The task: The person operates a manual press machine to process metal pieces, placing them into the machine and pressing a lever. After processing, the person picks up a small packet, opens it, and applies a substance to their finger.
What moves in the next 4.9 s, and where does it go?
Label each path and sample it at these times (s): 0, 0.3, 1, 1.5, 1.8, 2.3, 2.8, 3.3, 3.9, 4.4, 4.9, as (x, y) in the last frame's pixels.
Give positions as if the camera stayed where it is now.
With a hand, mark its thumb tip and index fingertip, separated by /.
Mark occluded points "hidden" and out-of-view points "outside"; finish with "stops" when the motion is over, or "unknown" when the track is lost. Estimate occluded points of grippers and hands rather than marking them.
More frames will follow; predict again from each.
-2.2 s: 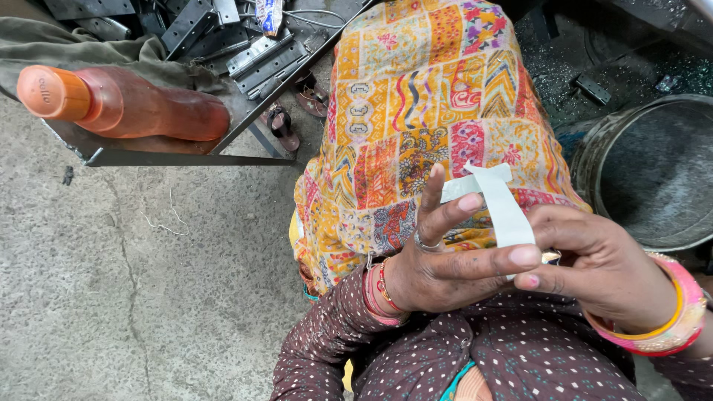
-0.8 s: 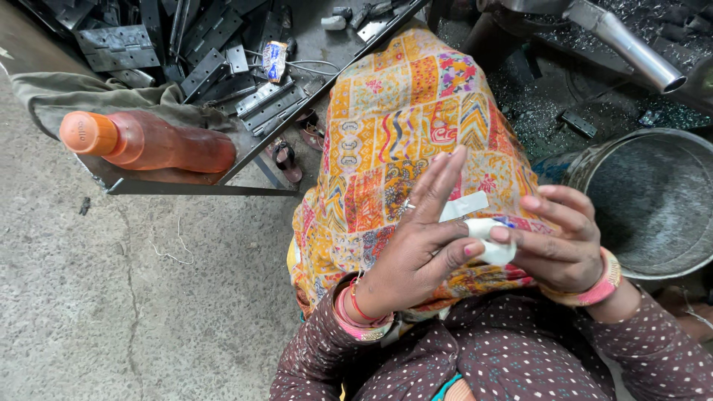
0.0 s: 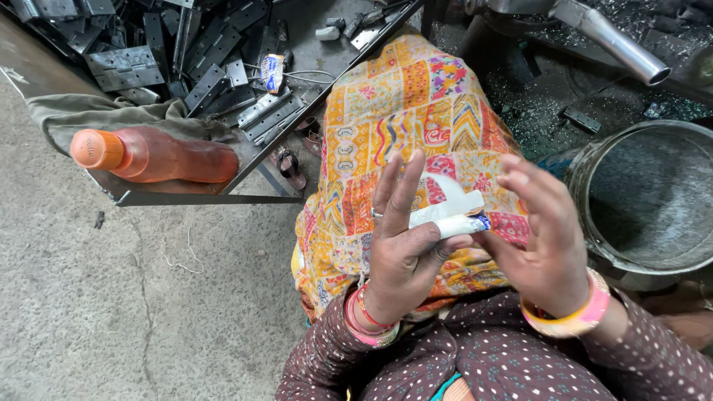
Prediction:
white tape finger wrap: (458, 224) (468, 231) (473, 219) (460, 225) (439, 217) (461, 235) (456, 226) (460, 228) (447, 212) (453, 212) (450, 218)
left hand: (472, 245)/(460, 221) (475, 255)/(469, 240) (458, 239)/(454, 228) (455, 239)/(465, 217) (442, 230)/(449, 211) (469, 257)/(467, 232) (461, 245)/(455, 224) (466, 250)/(457, 230) (445, 232)/(435, 190) (451, 233)/(446, 211) (450, 237)/(451, 215)
right hand: (486, 236)/(510, 191) (503, 202)/(454, 214) (475, 258)/(471, 219) (498, 251)/(485, 247) (495, 261)/(495, 248) (483, 240)/(482, 214) (483, 239)/(478, 218) (489, 225)/(472, 214) (474, 254)/(479, 209) (470, 229)/(473, 223) (460, 238)/(458, 213)

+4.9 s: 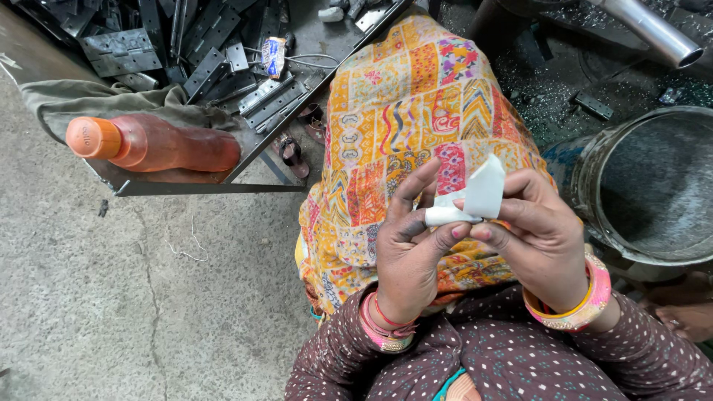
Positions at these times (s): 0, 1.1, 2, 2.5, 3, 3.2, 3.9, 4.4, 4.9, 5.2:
white tape finger wrap: (461, 211) (451, 233) (471, 249) (479, 254) (468, 253) (469, 255) (467, 261) (450, 245) (447, 242) (443, 233)
left hand: (461, 230)/(462, 207) (459, 250)/(455, 234) (470, 252)/(478, 253) (475, 254)/(489, 260) (464, 257)/(474, 260) (463, 257)/(471, 262) (463, 267)/(469, 268) (464, 249)/(461, 240) (462, 255)/(450, 239) (437, 244)/(444, 225)
right hand: (471, 231)/(470, 205) (490, 249)/(490, 234) (517, 193)/(473, 233) (476, 220)/(468, 223) (480, 225)/(467, 223) (485, 231)/(465, 228) (470, 239)/(472, 237) (469, 258)/(474, 242) (472, 273)/(467, 235) (464, 266)/(458, 246)

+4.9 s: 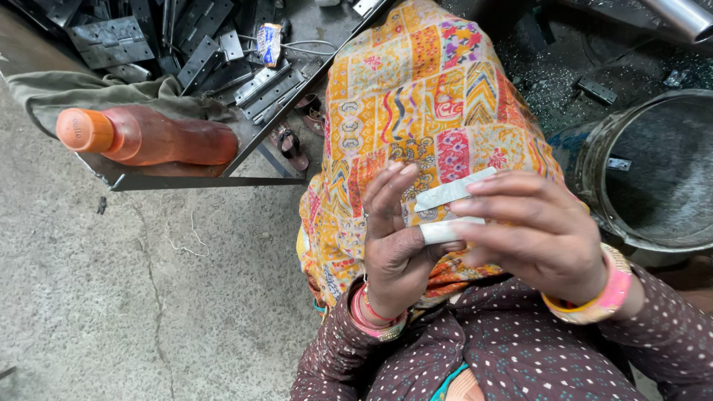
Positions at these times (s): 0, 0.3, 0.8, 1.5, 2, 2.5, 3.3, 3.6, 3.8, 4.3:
white tape finger wrap: (448, 231) (444, 221) (457, 215) (474, 207) (498, 201) (476, 202) (491, 178) (496, 170) (508, 170) (585, 119)
left hand: (464, 244)/(452, 228) (438, 233)/(445, 213) (440, 222)/(449, 216) (482, 273)/(477, 200) (496, 263)/(475, 212) (487, 263)/(478, 198) (507, 253)/(494, 178) (518, 265)/(495, 183) (523, 264)/(504, 184) (479, 265)/(459, 202)
right hand: (474, 261)/(469, 222) (466, 254)/(460, 234) (487, 233)/(443, 236) (517, 197)/(478, 190) (540, 158)/(496, 197) (535, 158)/(462, 181) (524, 132)/(504, 167) (537, 148)/(488, 173) (547, 142)/(506, 180) (667, 82)/(590, 123)

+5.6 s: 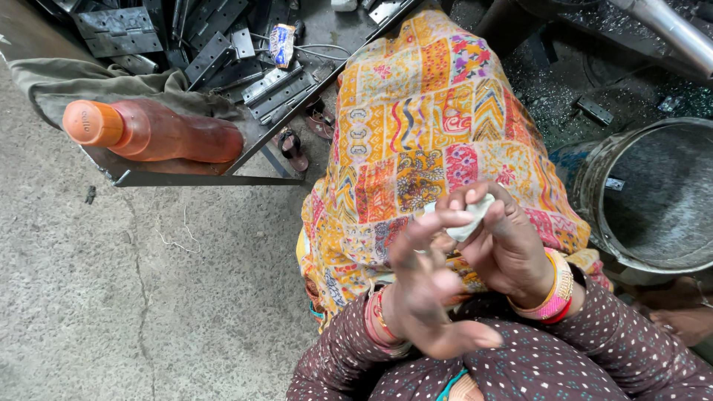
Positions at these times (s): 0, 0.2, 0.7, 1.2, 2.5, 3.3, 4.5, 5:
white tape finger wrap: (470, 218) (464, 221) (465, 231) (466, 248) (461, 244) (385, 150) outside outside
left hand: (494, 344)/(438, 268) (500, 328)/(452, 275) (476, 345)/(423, 246) (422, 335)/(387, 203) (429, 372)/(403, 251) (359, 216)/(346, 125) (345, 144)/(355, 121) (353, 144)/(366, 124)
right hand: (501, 207)/(472, 201) (504, 201)/(465, 191) (490, 210)/(466, 202) (485, 245)/(467, 231) (490, 248)/(477, 231) (451, 174)/(443, 166) outside (310, 86)/(294, 81)

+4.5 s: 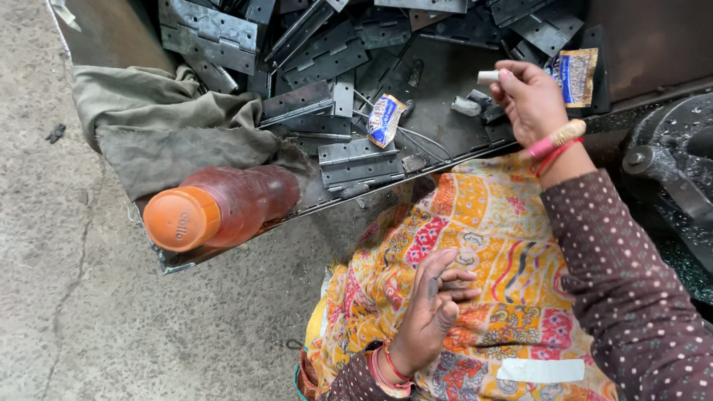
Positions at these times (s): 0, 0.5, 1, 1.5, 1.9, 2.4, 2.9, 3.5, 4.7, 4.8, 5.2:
white tape finger wrap: (490, 78) (521, 53) stops
small blue and orange foil packet: (384, 120) (388, 114) (494, 200) outside outside outside outside outside outside outside outside
left hand: (453, 304)/(454, 251) (455, 297)/(464, 258) (466, 300)/(461, 269) (508, 364)/(547, 387) outside outside outside (523, 397)/outside (519, 373)/(532, 369) (517, 371)/(532, 365) outside/(548, 380)
right hand: (502, 71)/(502, 62) (391, 146)/(375, 134) (508, 173)/(495, 149) (553, 333)/(524, 298) (559, 364)/(526, 325) (550, 361)/(533, 343) (575, 390)/(551, 339) (558, 395)/(550, 370) outside/(541, 384) outside/(539, 381) (562, 399)/outside

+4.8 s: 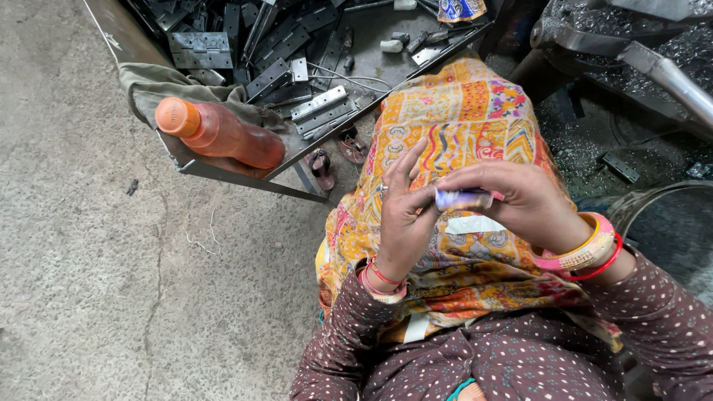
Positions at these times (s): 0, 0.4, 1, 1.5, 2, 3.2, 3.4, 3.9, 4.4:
small blue and orange foil packet: (463, 199) (458, 200) (474, 208) (481, 255) (476, 254) (468, 226) (456, 222) (453, 229) (452, 240)
left hand: (446, 200)/(451, 187) (441, 201)/(457, 184) (461, 219)/(461, 208) (481, 270)/(476, 253) (477, 269)/(473, 250) (469, 243)/(465, 228) (449, 231)/(451, 222) (448, 242)/(454, 235) (463, 259)/(461, 247)
right hand: (460, 208)/(446, 183) (476, 200)/(452, 194) (470, 225)/(471, 203) (483, 232)/(474, 212) (477, 251)/(477, 239) (502, 238)/(500, 211) (481, 255)/(484, 216) (483, 247)/(484, 232) (482, 262)/(487, 247)

